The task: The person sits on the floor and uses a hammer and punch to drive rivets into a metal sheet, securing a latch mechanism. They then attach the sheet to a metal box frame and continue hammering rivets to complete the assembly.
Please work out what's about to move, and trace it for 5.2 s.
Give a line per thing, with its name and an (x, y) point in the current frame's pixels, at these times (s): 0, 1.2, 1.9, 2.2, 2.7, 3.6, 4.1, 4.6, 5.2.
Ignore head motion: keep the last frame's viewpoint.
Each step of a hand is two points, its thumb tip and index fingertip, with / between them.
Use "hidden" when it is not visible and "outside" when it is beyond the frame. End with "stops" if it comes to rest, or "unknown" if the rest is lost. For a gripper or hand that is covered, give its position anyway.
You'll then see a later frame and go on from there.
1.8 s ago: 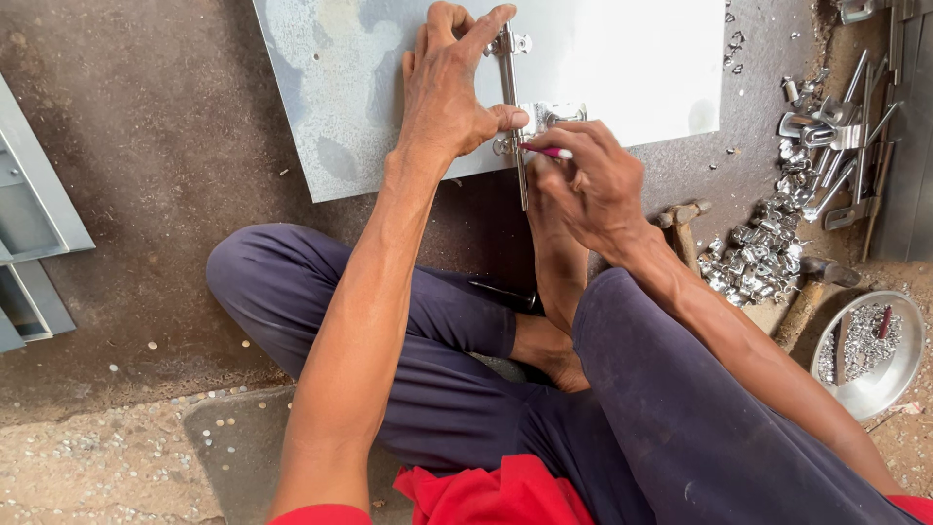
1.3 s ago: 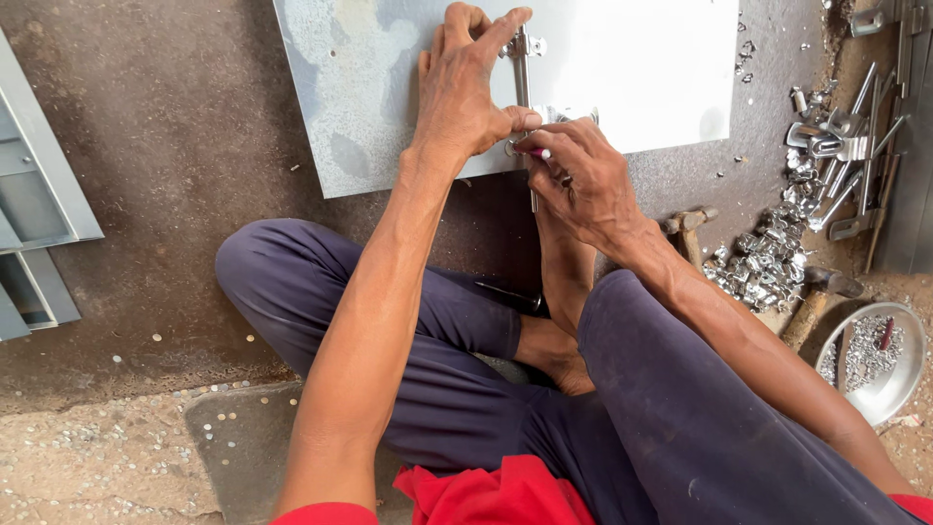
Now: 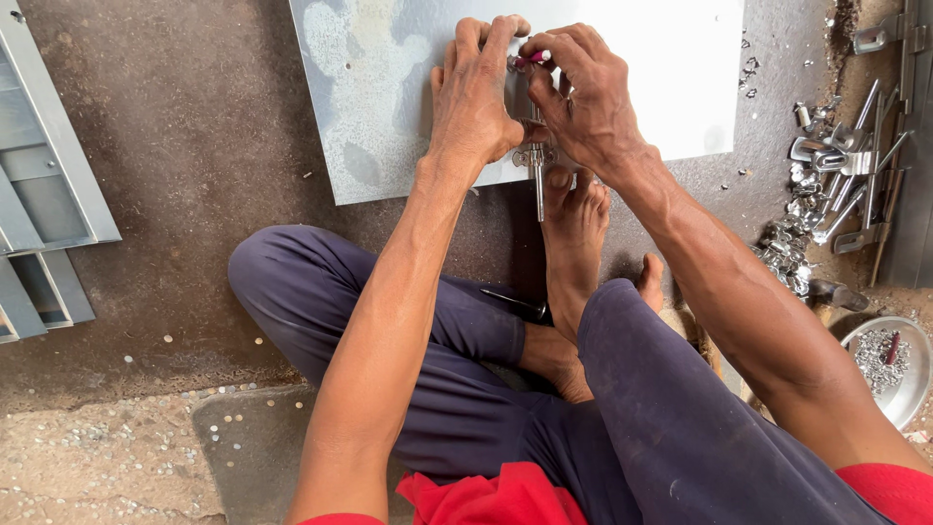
galvanized sheet metal door panel: (518, 73) (518, 73) (518, 73) (518, 73) (518, 73) (554, 64) (564, 112) (577, 113) (577, 113)
pink marking pen: (534, 58) (623, 155) (624, 144) (607, 134) (632, 201) (665, 177) stops
sliding latch bolt with hasp: (536, 139) (534, 133) (534, 133) (534, 133) (538, 85) (529, 270) stops
small chrome latch keeper bracket: hidden (584, 137) (582, 140) (583, 142) (680, 167) stops
wooden-handled ball-peen hammer: (699, 255) (699, 255) (699, 255) (699, 255) (699, 255) (699, 255) (699, 255) (695, 274) (683, 255)
steel punch: (512, 299) (512, 299) (512, 299) (512, 299) (512, 299) hidden hidden hidden (533, 141)
left hand: (517, 124)/(526, 32) (560, 149)/(554, 117) (571, 161)/(575, 129) (568, 156)/(576, 126) (522, 123)/(527, 62) (400, 130)/(416, 122) (433, 177)/(446, 160) (496, 288)/(504, 281) (538, 141)/(543, 126)
right hand: (528, 70)/(528, 49) (620, 152)/(620, 137) (614, 145)/(612, 134) (602, 140)/(602, 125) (631, 224)/(642, 196) (758, 113)/(735, 125) (712, 139)/(707, 159) (689, 309)/(720, 298) (706, 321)/(709, 281)

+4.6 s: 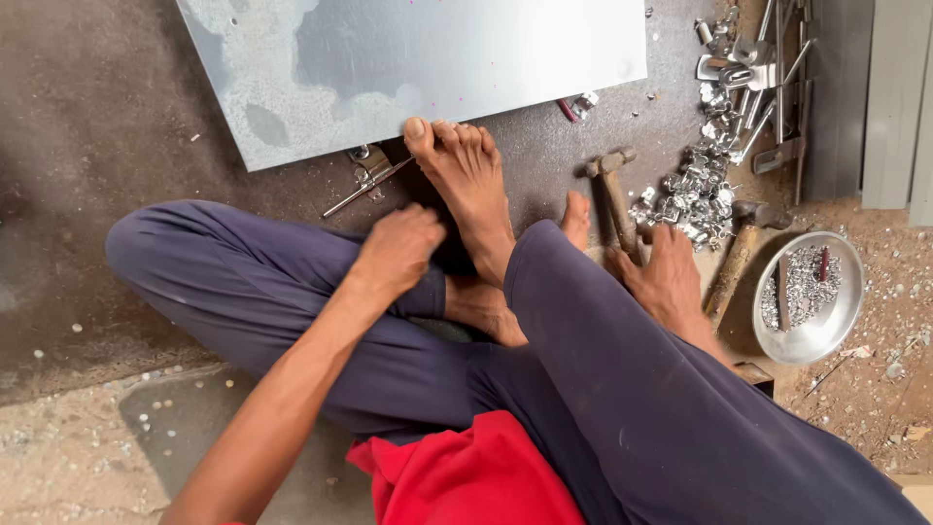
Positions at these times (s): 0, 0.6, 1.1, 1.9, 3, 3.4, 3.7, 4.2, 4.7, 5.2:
galvanized sheet metal door panel: (420, 55) (420, 55) (420, 55) (420, 55) (420, 55) (420, 55) (420, 55) (420, 55) (391, 15) outside
wooden-handled ball-peen hammer: (621, 211) (582, 181) (546, 111) (654, 162) (605, 112) (610, 110) (625, 127) (573, 148) (692, 21) (503, 87)
steel punch: hidden (414, 76) (418, 80) (455, 82) (492, 41) (488, 51) (492, 61) (494, 74) (153, 94) outside
left hand: (423, 247)/(429, 238) (426, 79)/(428, 62) (423, 86)/(427, 69) (457, 88)/(456, 72) (487, 56)/(489, 12) (494, 58)/(497, 35) (497, 82)/(496, 63) (498, 73)/(506, 62) (174, 94)/(164, 80) outside
right hand: (621, 249)/(650, 234) (615, 247)/(619, 208) (594, 189)/(589, 157) (647, 228)/(644, 182) (631, 198)/(631, 164) (627, 201)/(627, 168) (648, 218)/(645, 228) (608, 218)/(607, 212) (633, 56)/(665, 55) (532, 155)/(543, 136)

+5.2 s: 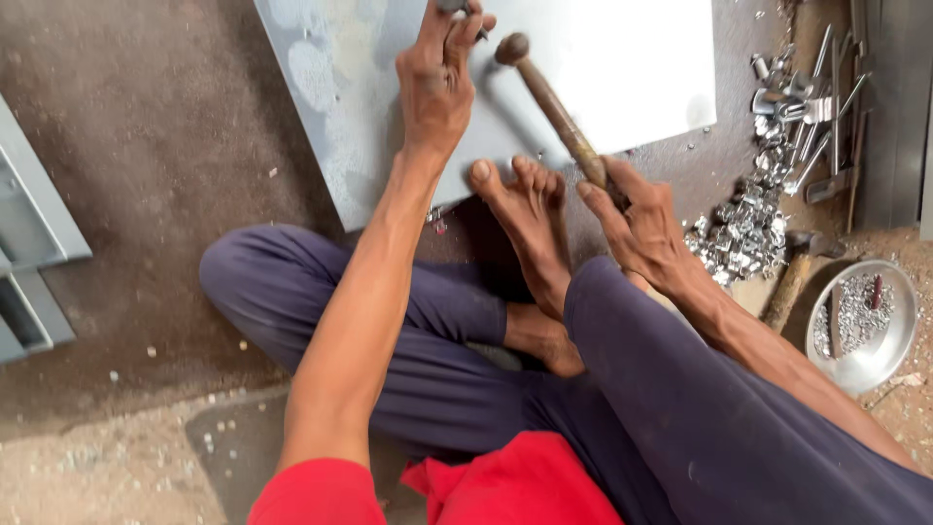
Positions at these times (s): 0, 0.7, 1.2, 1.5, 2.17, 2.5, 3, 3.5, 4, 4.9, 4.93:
galvanized sheet metal door panel: (496, 80) (496, 80) (496, 80) (496, 80) (496, 80) (496, 80) (496, 80) (496, 80) outside (467, 15) (467, 15)
small chrome bolt guide bracket: hidden hidden hidden hidden hidden hidden (425, 178) (388, 196) (349, 215) (524, 147) (524, 147)
wooden-handled ball-peen hammer: (561, 124) (602, 99) (731, 44) (702, 58) (677, 242) (685, 241) (664, 222) (680, 211) stops
steel punch: (464, 15) (495, 43) (523, 28) (520, 41) (458, 113) (484, 193) (483, 231) (482, 264) stops
left hand: (476, 23)/(476, 0) (501, 55)/(496, 37) (511, 46)/(519, 30) (516, 59)/(515, 41) (488, 122)/(497, 102) (476, 217)/(481, 200) (446, 191)/(404, 156) (439, 247)/(435, 205) (354, 229)/(351, 189) (527, 174)/(528, 154) (525, 175)/(527, 155)
right hand: (592, 191)/(600, 172) (630, 182)/(638, 162) (682, 159)/(683, 159) (667, 191)/(665, 168) (678, 290)/(685, 285) (700, 288)/(711, 268) (624, 164)/(620, 142) (717, 74)/(727, 57) (708, 77)/(710, 63) (545, 168)/(547, 154) (544, 173)/(545, 159)

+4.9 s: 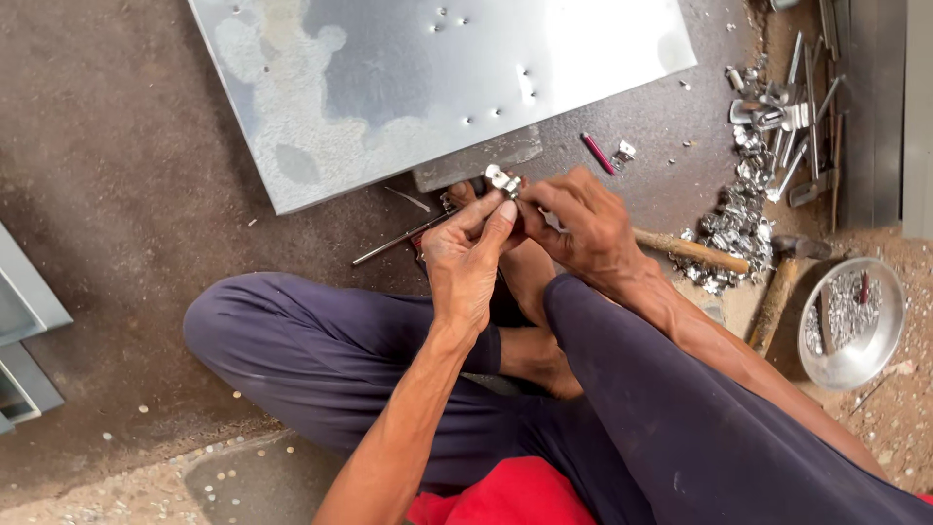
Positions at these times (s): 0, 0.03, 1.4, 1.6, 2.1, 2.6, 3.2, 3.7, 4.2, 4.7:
galvanized sheet metal door panel: (430, 61) (430, 61) (430, 61) (439, 32) outside (409, 32) outside (354, 37) (342, 30) (368, 71)
small chrome bolt guide bracket: (503, 181) (503, 180) (484, 111) (481, 109) hidden hidden hidden hidden hidden hidden
wooden-handled ball-peen hammer: (663, 244) (663, 244) (663, 244) (663, 244) (663, 244) (663, 244) (663, 244) (663, 244) (663, 244) (550, 169)
rectangular steel anvil block: (478, 157) (478, 157) (478, 157) (478, 157) (478, 157) (452, 102) (427, 48) hidden hidden hidden
left hand: (507, 208)/(508, 185) (506, 209)/(506, 186) (460, 107)/(464, 97) (473, 209)/(475, 200) (550, 108)/(541, 81) (447, 103)/(455, 116) (317, 17)/(339, 21) (438, 158)/(438, 160) (430, 145)/(415, 122) (440, 137)/(409, 116)
right hand: (525, 201)/(526, 188) (524, 205)/(524, 192) (504, 102)/(499, 91) (491, 171)/(480, 125) outside (499, 75)/(472, 94) (397, 66)/(474, 33) (544, 121)/(578, 79) (645, 235)/(664, 201) (586, 228)/(582, 215)

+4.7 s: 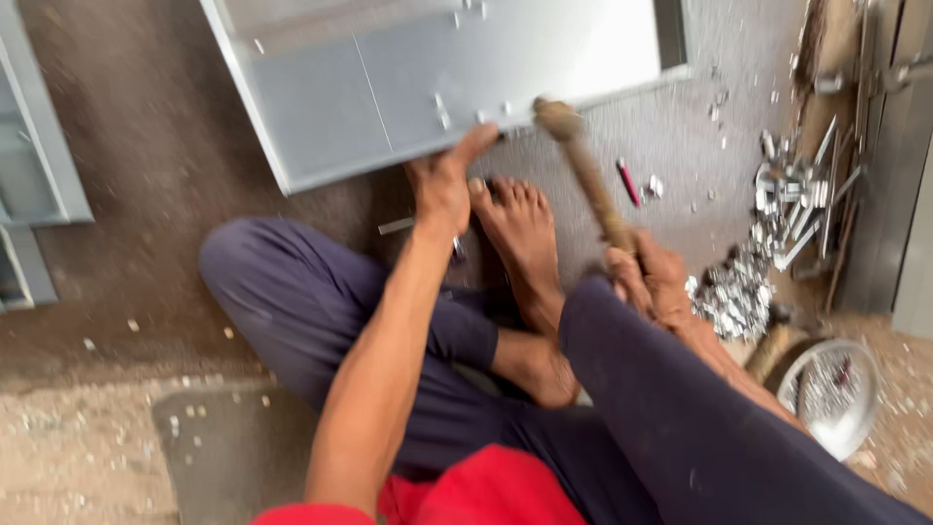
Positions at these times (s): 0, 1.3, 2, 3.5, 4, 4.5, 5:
galvanized sheet metal door panel: (445, 58) (470, 42) (490, 58) outside stops
small chrome latch keeper bracket: (655, 187) (655, 187) (655, 187) (634, 178) (601, 166) (590, 177) (581, 188)
wooden-handled ball-peen hammer: (595, 187) (677, 53) (621, 164) (616, 229) stops
left hand: (493, 136)/(467, 110) (501, 111)/(498, 109) (504, 127)/(487, 111) (626, 192)/(635, 172) (594, 182)/(592, 177) (578, 195)/(582, 190) (568, 197)/(575, 181)
right hand: (609, 253)/(606, 241) (597, 105)/(642, 74) (628, 222)/(622, 190) (719, 203)/(722, 200) (619, 188)/(622, 178) (600, 196)/(602, 188) (598, 193)/(596, 183)

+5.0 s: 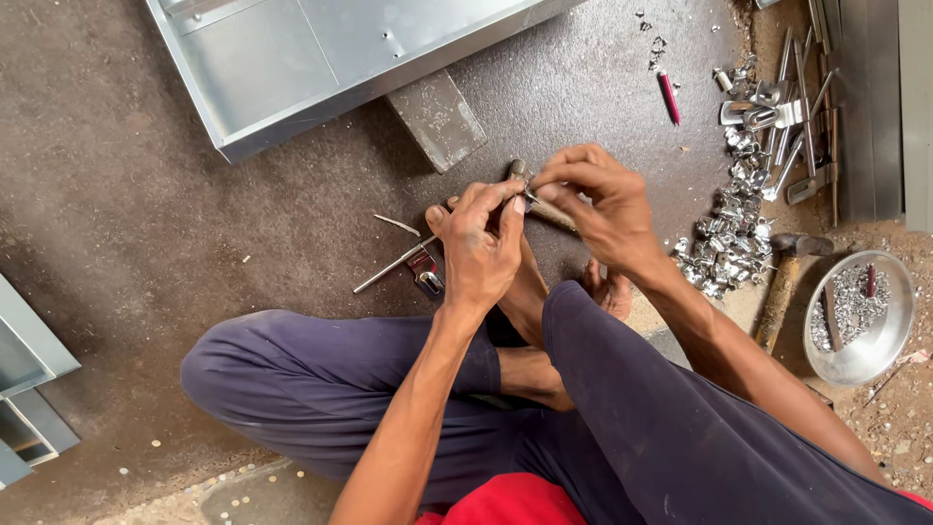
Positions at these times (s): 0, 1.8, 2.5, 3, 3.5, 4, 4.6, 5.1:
galvanized sheet metal door panel: (335, 36) outside (458, 16) (443, 66) (456, 80) (462, 82) (455, 67) (431, 54)
wooden-handled ball-peen hammer: (557, 216) (557, 216) (557, 216) (557, 216) (579, 217) (549, 181) (544, 190) (613, 195)
left hand: (516, 204)/(518, 185) outside (406, 126)/(417, 121) (457, 198)/(450, 182) (466, 199)/(457, 181) (470, 192)/(472, 180) (465, 195)/(443, 167) (454, 174)/(445, 152)
right hand: (548, 188)/(543, 178) outside (478, 89)/(480, 94) (530, 161)/(550, 127) (621, 243)/(632, 230) (602, 246)/(594, 253) (564, 235)/(572, 246) (638, 225)/(660, 220)

